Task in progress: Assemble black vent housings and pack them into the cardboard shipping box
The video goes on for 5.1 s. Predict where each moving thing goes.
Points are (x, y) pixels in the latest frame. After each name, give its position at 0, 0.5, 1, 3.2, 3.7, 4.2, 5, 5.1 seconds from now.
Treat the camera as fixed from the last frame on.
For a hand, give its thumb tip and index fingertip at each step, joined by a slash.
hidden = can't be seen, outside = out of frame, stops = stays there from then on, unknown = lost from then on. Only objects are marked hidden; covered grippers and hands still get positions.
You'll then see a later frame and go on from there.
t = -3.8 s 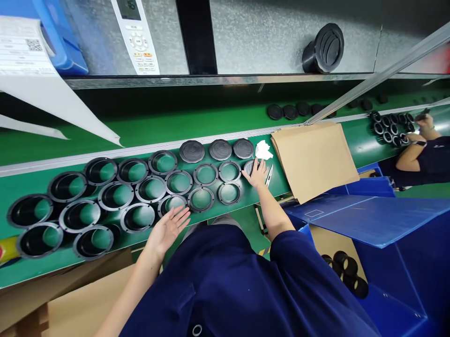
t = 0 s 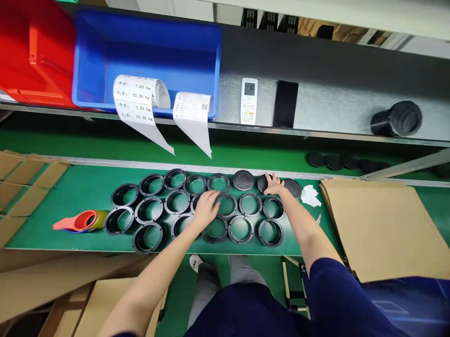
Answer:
black vent housing: (243, 180) (256, 177) outside hidden hidden hidden outside outside
black vent housing: (267, 183) (232, 219) (148, 303) hidden hidden hidden outside outside
black round louvered vent: (316, 159) (316, 159) (316, 159) (316, 159) (316, 159) (273, 159) (209, 230) (208, 235)
left hand: (216, 208)/(218, 196) (262, 186)/(254, 166) outside unknown

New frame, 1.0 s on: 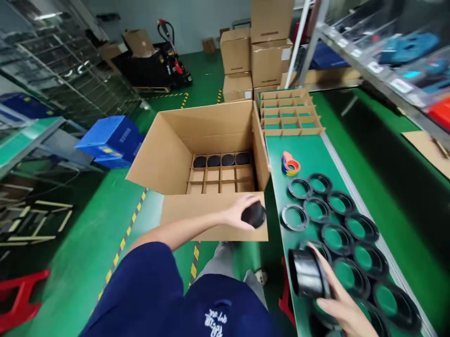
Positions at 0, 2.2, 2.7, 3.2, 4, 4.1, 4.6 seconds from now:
black vent housing: (253, 214) hidden hidden hidden (211, 189) stops
black vent housing: (309, 271) hidden hidden hidden (216, 174) stops
right hand: (321, 297)/(315, 250) outside outside outside outside outside outside

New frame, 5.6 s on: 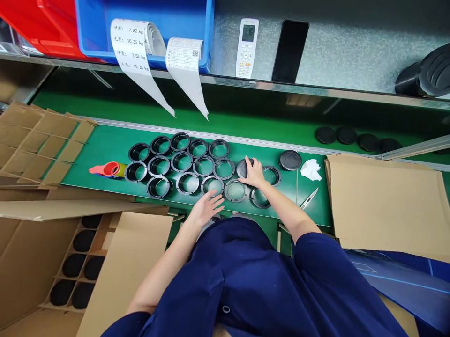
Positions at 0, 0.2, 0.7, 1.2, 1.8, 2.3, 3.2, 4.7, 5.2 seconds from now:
black vent housing: (290, 160) (290, 160) (290, 160) (290, 160) (286, 161) (201, 170) (79, 243) hidden hidden
black round louvered vent: (245, 169) (245, 165) (248, 156) (248, 153) (248, 156) (136, 215) (79, 258) hidden hidden
black flanged vent ring: (245, 172) (245, 172) (245, 172) (245, 172) (250, 161) (163, 212) hidden hidden hidden
left hand: (211, 191)/(217, 191) (201, 203)/(204, 200) (209, 195)/(211, 194) (246, 174)/(247, 174) (254, 170)/(261, 151) (175, 218)/(149, 198) (114, 245)/(95, 239) unknown
right hand: (238, 181)/(246, 158) (238, 174)/(247, 153) (238, 157)/(244, 146) (246, 154)/(252, 142) (284, 171)/(287, 154) (227, 176)/(210, 154) (115, 236)/(99, 228) (213, 175)/(211, 172) (303, 143)/(301, 145)

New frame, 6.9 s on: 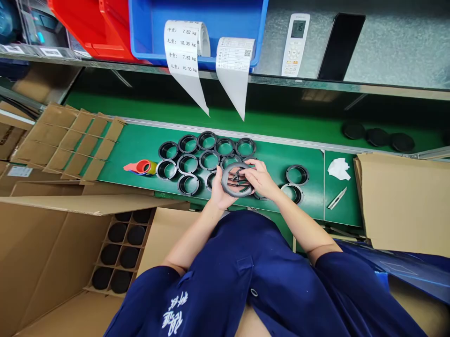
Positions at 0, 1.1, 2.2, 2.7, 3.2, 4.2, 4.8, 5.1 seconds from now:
black round louvered vent: (238, 180) (247, 191) (293, 160) stops
black round louvered vent: (353, 130) (353, 130) (353, 130) (353, 130) (325, 117) (244, 192) (236, 200) (227, 212)
left hand: (220, 165)/(242, 168) (240, 178)/(252, 177) (232, 198)/(235, 194) (240, 182)/(240, 179) (249, 175)/(250, 173) (220, 178)/(241, 171) (203, 191)/(230, 178) (185, 205)/(216, 185)
right hand: (246, 174)/(238, 173) (243, 211)/(240, 179) (291, 151)/(302, 140) (333, 130)/(328, 132) (315, 119)/(314, 125) (251, 186)/(243, 176) (265, 222)/(260, 221) (267, 245)/(256, 243)

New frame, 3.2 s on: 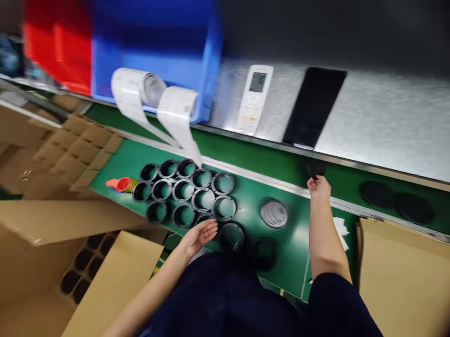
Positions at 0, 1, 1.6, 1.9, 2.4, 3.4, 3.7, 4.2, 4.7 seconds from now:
black round louvered vent: (315, 170) (156, 283) (131, 303) outside (135, 318) (182, 293) (249, 253) (263, 249) (257, 256)
left hand: (209, 226)/(213, 222) (147, 246)/(176, 239) (110, 269)/(147, 256) (55, 304)/(109, 276) (128, 281)/(156, 267) (181, 264)/(197, 262) (186, 266)/(199, 261) (189, 266)/(196, 263) (193, 257)/(201, 249)
right hand: (303, 170)/(302, 176) (172, 271)/(170, 251) outside outside (150, 308)/(147, 285) (174, 327)/(178, 266) (238, 267)/(247, 236) (250, 254)/(265, 233) (246, 248)/(255, 230)

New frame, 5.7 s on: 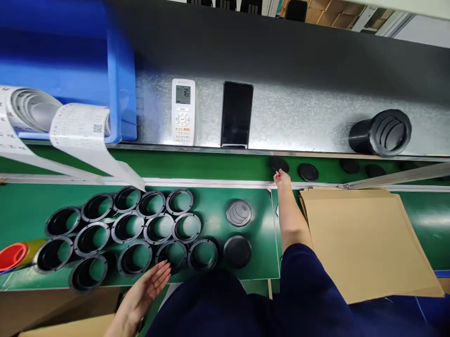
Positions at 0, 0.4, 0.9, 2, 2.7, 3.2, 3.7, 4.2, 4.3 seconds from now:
black round louvered vent: (221, 257) (175, 286) outside (165, 327) (210, 255) (212, 249) stops
black round louvered vent: (308, 172) (308, 172) (308, 172) (308, 172) (308, 172) (308, 172) (296, 173) (227, 185) (194, 226)
left hand: (161, 270)/(167, 260) (167, 243)/(193, 238) (129, 295)/(159, 282) (161, 294)/(176, 292) (150, 308)/(161, 301) (150, 297)/(160, 284) unknown

